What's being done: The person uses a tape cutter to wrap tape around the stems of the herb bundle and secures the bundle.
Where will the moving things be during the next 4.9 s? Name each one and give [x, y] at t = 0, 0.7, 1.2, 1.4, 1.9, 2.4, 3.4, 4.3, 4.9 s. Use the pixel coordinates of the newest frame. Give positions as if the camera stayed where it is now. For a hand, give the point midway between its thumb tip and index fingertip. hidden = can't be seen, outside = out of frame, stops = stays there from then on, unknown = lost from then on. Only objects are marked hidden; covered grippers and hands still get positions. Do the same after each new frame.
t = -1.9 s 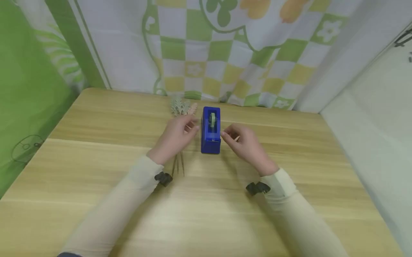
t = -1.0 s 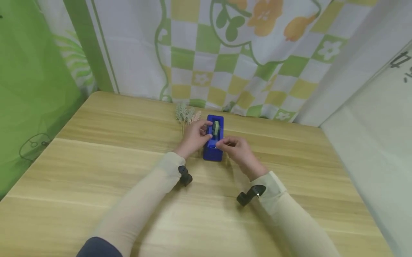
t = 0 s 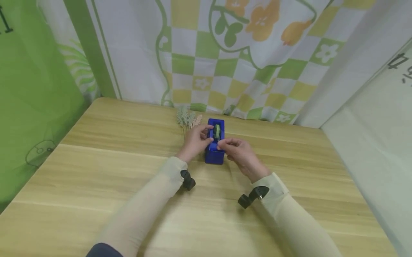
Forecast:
clear tape strip: [217, 143] [217, 145] [218, 146] [218, 147] [218, 149] [219, 150] [219, 156] [219, 160] [219, 162]
right hand: [222, 144] [221, 146] [222, 150] [222, 152] [222, 154] [222, 157] [222, 166] [222, 173] [222, 178]

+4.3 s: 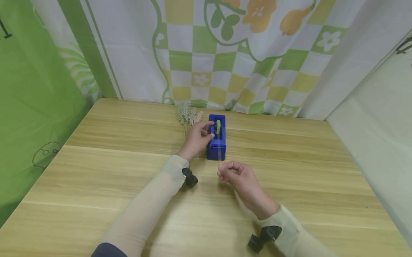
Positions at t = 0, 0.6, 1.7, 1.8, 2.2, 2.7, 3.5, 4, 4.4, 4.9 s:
green and pink herb bundle: [187, 128] [187, 128] [187, 128] [187, 128] [187, 128] [187, 128] [187, 128] [190, 135] [189, 135] [188, 117]
clear tape strip: [220, 156] [219, 158] [220, 163] [220, 164] stops
right hand: [222, 169] [223, 174] [223, 183] [223, 185] [223, 188] [223, 190] stops

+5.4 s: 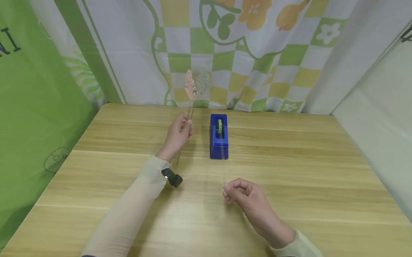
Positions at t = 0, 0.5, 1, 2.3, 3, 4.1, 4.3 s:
green and pink herb bundle: [190, 112] [191, 112] [192, 110] [172, 161] [178, 173] [211, 171] [220, 172]
left hand: [194, 121] [196, 120] [195, 123] [157, 169] [163, 179] [199, 175] [207, 175]

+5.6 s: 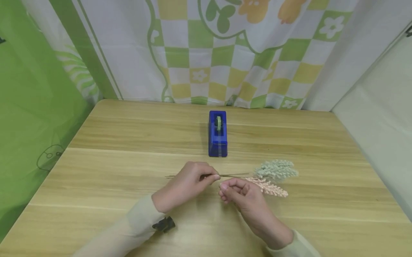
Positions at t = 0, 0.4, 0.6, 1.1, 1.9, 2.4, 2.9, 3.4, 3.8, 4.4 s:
right hand: [222, 187] [222, 188] [222, 188] [223, 187] [224, 183] [225, 182] [224, 180] [224, 181] [222, 184] [214, 205]

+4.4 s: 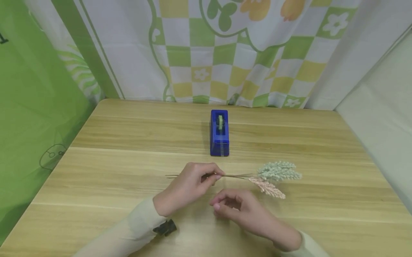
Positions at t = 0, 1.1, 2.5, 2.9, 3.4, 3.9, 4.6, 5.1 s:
right hand: [216, 205] [226, 175] [227, 176] [227, 177] [230, 177] stops

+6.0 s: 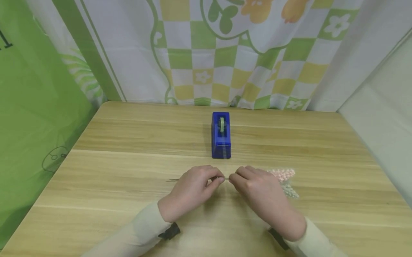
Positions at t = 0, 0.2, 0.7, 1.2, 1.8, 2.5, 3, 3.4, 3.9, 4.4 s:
right hand: [237, 178] [235, 178] [235, 179] [236, 179] [232, 178] [232, 176] [232, 176] [234, 175] [232, 174] [231, 172]

